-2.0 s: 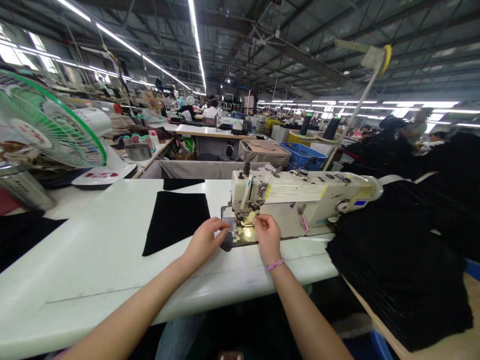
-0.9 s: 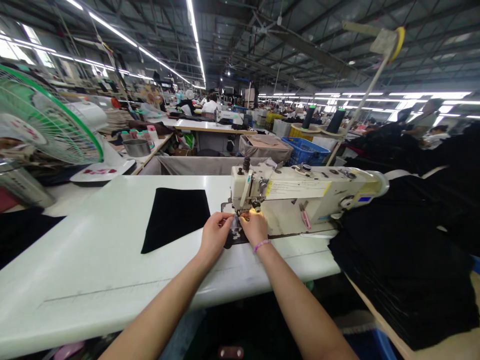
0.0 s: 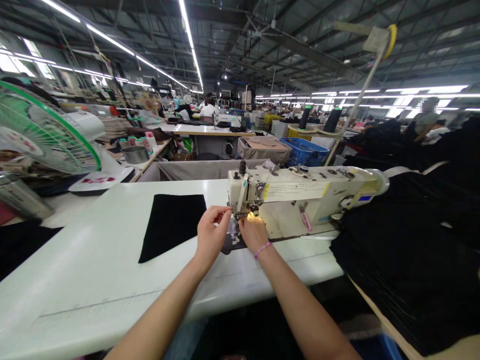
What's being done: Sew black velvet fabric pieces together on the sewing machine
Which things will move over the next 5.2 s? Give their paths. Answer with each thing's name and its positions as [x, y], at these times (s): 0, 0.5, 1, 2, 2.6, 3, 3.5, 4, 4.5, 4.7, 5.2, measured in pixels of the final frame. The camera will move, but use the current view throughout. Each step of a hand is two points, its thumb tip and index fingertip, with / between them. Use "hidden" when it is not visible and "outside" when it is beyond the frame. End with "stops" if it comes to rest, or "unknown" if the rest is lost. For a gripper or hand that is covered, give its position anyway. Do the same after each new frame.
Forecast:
black sewing thread: [235, 214] [239, 200] [244, 206] [245, 209] [246, 207] [246, 207] [245, 208] [251, 208] [247, 210] [248, 210] [242, 209]
left hand: [229, 212]/[232, 212] [244, 189]/[246, 188] [241, 202]/[245, 206] [237, 207]/[241, 208] [235, 208]/[244, 204] [235, 208]/[244, 207] [235, 207]/[242, 211] [251, 205]/[251, 206] [244, 205]/[248, 208] [245, 208]/[246, 212] [235, 205]/[236, 211]
right hand: [241, 221]/[243, 222] [243, 221]/[243, 222] [242, 222]/[242, 222] [257, 218]/[257, 209] [255, 215]/[251, 212] [255, 215]/[251, 211] [255, 215]/[251, 212] [255, 211]/[251, 209] [256, 214]/[252, 211] stops

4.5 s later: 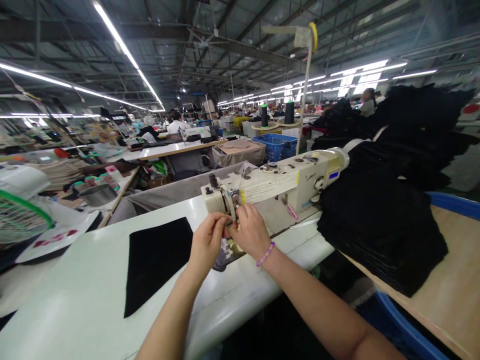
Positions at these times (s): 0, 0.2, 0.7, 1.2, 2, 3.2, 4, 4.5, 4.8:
black sewing thread: [229, 222] [231, 222] [224, 223] [230, 228] [227, 223] [225, 225] [236, 219] [237, 246] [246, 239]
left hand: [224, 219]/[229, 221] [225, 222]/[228, 225] [214, 222]/[218, 227] [212, 219]/[215, 223] [214, 218]/[220, 218] [219, 218]/[224, 217] [222, 212]/[228, 210] [225, 274]/[237, 277] [224, 245]/[229, 249]
right hand: [240, 223]/[235, 221] [240, 224]/[235, 222] [239, 224]/[235, 224] [243, 237]/[242, 236] [233, 233]/[233, 235] [224, 248]/[226, 239] [238, 226]/[237, 226] [233, 223]/[233, 221] [263, 227]/[268, 233]

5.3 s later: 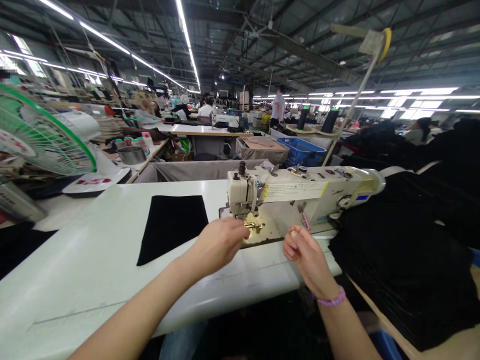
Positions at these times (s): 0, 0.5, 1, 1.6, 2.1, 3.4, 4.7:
black sewing thread: [270, 232] [278, 235] [313, 223] [265, 222] [241, 222] [249, 218] [249, 235]
left hand: [241, 238]/[245, 246] [231, 246]/[239, 252] [245, 203]/[247, 203] [228, 215]/[226, 207] [236, 222]/[237, 226] [234, 224]/[236, 227] [250, 247]/[251, 251]
right hand: [290, 230]/[290, 236] [325, 230]/[324, 236] [424, 245]/[433, 259] [356, 236]/[374, 229] [244, 222]/[242, 221] [258, 208]/[257, 213] [246, 230]/[245, 234]

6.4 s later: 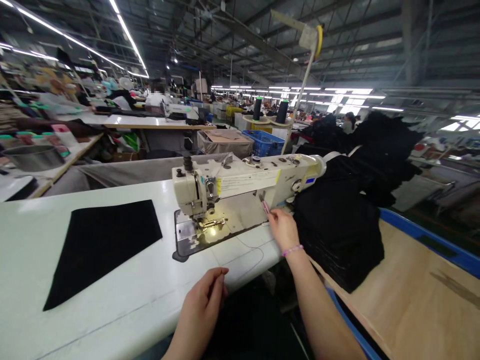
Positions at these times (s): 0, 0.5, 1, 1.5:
pink thread snips: [267, 210] [265, 221] [232, 263] [260, 210]
black sewing thread: [251, 250] [240, 258] [222, 268] [247, 251]
left hand: [224, 275]/[229, 274] [220, 283]/[229, 279] [218, 284]/[228, 280] [244, 312]/[257, 315]
right hand: [271, 217]/[268, 218] [264, 221]/[264, 224] [225, 259]/[232, 276] [258, 210]/[259, 211]

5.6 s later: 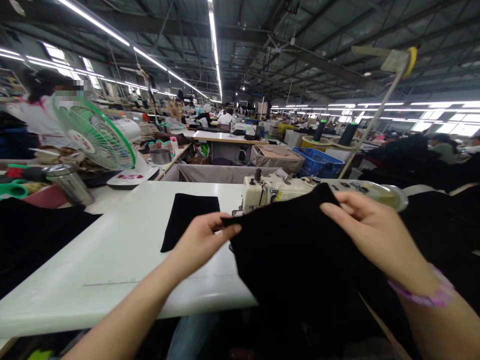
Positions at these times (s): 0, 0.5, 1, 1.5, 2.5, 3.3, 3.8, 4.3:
black velvet fabric piece: [296, 255] [244, 196] [235, 290] [236, 274] [237, 266] [237, 265] [244, 266] [216, 258]
right hand: [322, 210]/[329, 217] [339, 219]/[335, 227] [273, 283]/[276, 298] [262, 250]/[263, 252] [281, 243]/[282, 239] [283, 243]/[284, 240] [279, 235]/[280, 235] [261, 284]/[262, 277]

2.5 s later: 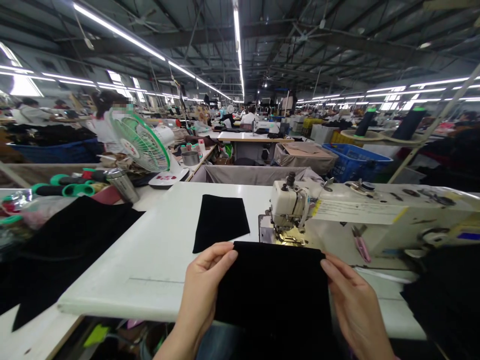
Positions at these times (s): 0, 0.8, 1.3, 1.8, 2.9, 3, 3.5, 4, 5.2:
black velvet fabric piece: [274, 292] [275, 291] [281, 290] [248, 276] [256, 277] [257, 276] [258, 256] [256, 235] [235, 214]
left hand: [237, 252]/[232, 249] [234, 246]/[227, 249] [226, 249]/[216, 248] [240, 218]/[235, 217] [275, 230]/[273, 227] [275, 230]/[274, 226] [282, 305]/[292, 306] [280, 272]/[284, 266] [248, 233]/[252, 224]
right hand: [322, 261]/[321, 255] [325, 262]/[324, 256] [321, 253]/[321, 252] [298, 308]/[299, 301] [301, 315]/[289, 311] [300, 314]/[289, 311] [298, 306]/[286, 300] [291, 271]/[282, 263] outside

